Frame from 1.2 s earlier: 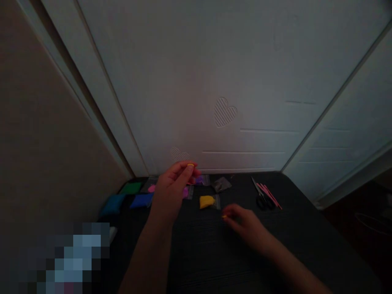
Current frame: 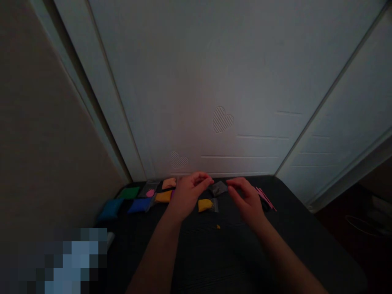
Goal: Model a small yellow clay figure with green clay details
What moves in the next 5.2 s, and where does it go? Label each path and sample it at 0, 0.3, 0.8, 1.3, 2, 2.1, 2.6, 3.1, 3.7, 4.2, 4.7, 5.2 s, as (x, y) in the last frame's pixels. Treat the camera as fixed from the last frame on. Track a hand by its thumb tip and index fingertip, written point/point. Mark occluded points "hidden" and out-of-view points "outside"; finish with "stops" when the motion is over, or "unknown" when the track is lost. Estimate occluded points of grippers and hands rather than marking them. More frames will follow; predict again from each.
bag of yellow clay: (206, 205) (206, 205) (206, 205) (212, 203) (213, 199) (214, 194) (215, 185) (218, 196) (220, 205) (218, 203) (218, 204) (226, 191)
small yellow clay scrap: (203, 176) (205, 177) (215, 181) (228, 172) (234, 170) (234, 170) (231, 175) (230, 181) hidden hidden hidden hidden
left hand: (211, 180)/(212, 181) (205, 172)/(209, 182) (213, 177)/(215, 183) (217, 205)/(215, 191) (218, 205)/(215, 193) (221, 201)/(217, 188) (225, 190)/(221, 176) (220, 185)/(230, 188) (228, 191)/(233, 202) (217, 181)/(231, 200) (215, 179)/(233, 202) (221, 185)/(222, 184)
right hand: (230, 191)/(227, 187) (223, 178)/(218, 173) (219, 184)/(215, 177) (232, 176)/(229, 173) (237, 173)/(234, 170) (237, 173)/(234, 170) (234, 178)/(230, 175) (234, 185)/(230, 182) (233, 194)/(229, 194) (238, 198)/(226, 192) (232, 199)/(227, 197) (234, 185)/(233, 185)

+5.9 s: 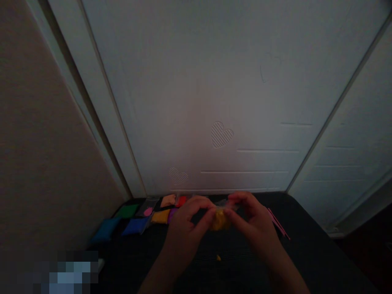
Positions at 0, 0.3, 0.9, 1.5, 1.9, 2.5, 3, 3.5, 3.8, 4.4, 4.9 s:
bag of yellow clay: (220, 219) (219, 215) (216, 217) (214, 216) (215, 217) (203, 217) (210, 223) (210, 227) (209, 226) (207, 226) (206, 223)
left hand: (214, 211)/(215, 213) (209, 211)/(210, 211) (211, 213)/(214, 214) (211, 211)/(211, 214) (210, 213)/(203, 218) (202, 207)/(200, 213) (203, 214)/(201, 220) (212, 210)/(211, 210) (226, 217)/(225, 216) (236, 284)/(244, 274) (207, 243)/(209, 229)
right hand: (228, 213)/(229, 202) (233, 208)/(230, 209) (225, 213)/(224, 216) (223, 213)/(223, 216) (225, 210)/(225, 213) (222, 262)/(218, 251) (223, 256)/(220, 258) (224, 251)/(222, 254) (227, 243)/(225, 242) (233, 233)/(231, 229) (220, 224)/(220, 220)

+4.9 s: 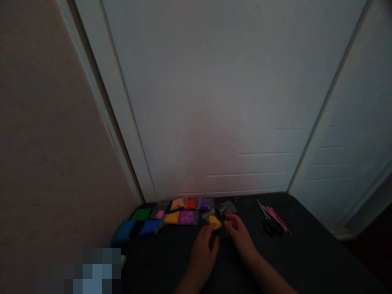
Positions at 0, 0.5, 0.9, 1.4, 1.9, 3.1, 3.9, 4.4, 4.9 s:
left hand: (216, 237)/(217, 225) (211, 238)/(214, 226) (211, 237)/(212, 228) (210, 235)/(211, 230) (210, 234)/(211, 229) (209, 234)/(211, 231) outside/(232, 285) unknown
right hand: (227, 220)/(226, 217) (227, 237)/(227, 232) (229, 234)/(227, 236) (225, 243)/(229, 245) (225, 247)/(229, 243) (228, 263)/(224, 242) (232, 253)/(226, 238) stops

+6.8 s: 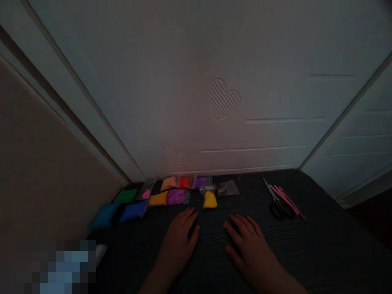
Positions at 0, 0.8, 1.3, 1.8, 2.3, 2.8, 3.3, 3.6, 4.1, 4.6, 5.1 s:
bag of yellow clay: (210, 198) (210, 198) (210, 198) (213, 200) (212, 207) stops
left hand: (197, 227)/(199, 214) (196, 224)/(198, 213) (202, 206)/(200, 202) (217, 200)/(214, 194) (201, 219)/(203, 216) (200, 219)/(199, 218) (201, 219)/(199, 217) (200, 220)/(199, 217) (197, 223)/(198, 221) stops
right hand: (230, 249)/(223, 227) (226, 253)/(221, 227) (226, 256)/(219, 230) (224, 253)/(219, 226) (225, 260)/(221, 231) (224, 256)/(221, 228) (230, 246)/(224, 225) (224, 238)/(224, 226) (221, 240)/(223, 237) (221, 269)/(218, 235) (220, 269)/(220, 235)

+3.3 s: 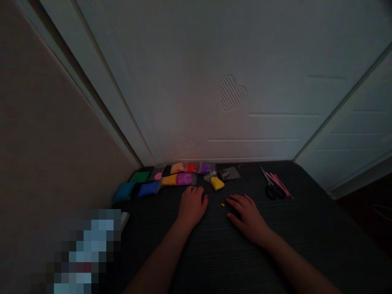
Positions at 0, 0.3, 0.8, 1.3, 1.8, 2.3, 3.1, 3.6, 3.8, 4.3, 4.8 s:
small oblong yellow clay piece: (223, 205) (223, 205) hidden hidden hidden hidden (225, 209) (223, 206) (241, 180) (242, 165) (235, 184)
left hand: (206, 196)/(204, 195) (206, 196)/(205, 194) (203, 198)/(204, 197) (204, 198)/(205, 197) (205, 198)/(205, 197) (205, 198)/(205, 197) (205, 198)/(206, 197) (207, 193)/(210, 194) (219, 181)/(226, 181) (218, 168)/(223, 165) (226, 192)/(231, 177)
right hand: (230, 215)/(226, 201) (225, 209)/(225, 201) (223, 211)/(224, 209) (223, 230)/(221, 207) (223, 229)/(222, 207) (223, 229)/(221, 209) (228, 214)/(227, 205) (228, 206)/(227, 205) (243, 188)/(242, 181) (242, 175)/(242, 165) (244, 192)/(236, 184)

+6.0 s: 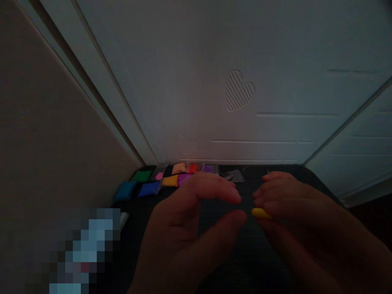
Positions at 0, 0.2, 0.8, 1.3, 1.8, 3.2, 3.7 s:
left hand: (240, 210)/(241, 203) (236, 212)/(240, 215) (238, 215)/(235, 227) (232, 211)/(233, 221) (232, 209)/(225, 230) (237, 213)/(238, 223) (233, 213)/(233, 222)
right hand: (261, 227)/(266, 213) (263, 225)/(266, 211) (262, 224)/(267, 210) (260, 223)/(263, 213) (262, 223)/(264, 212) (259, 230)/(263, 219) (264, 219)/(267, 211)

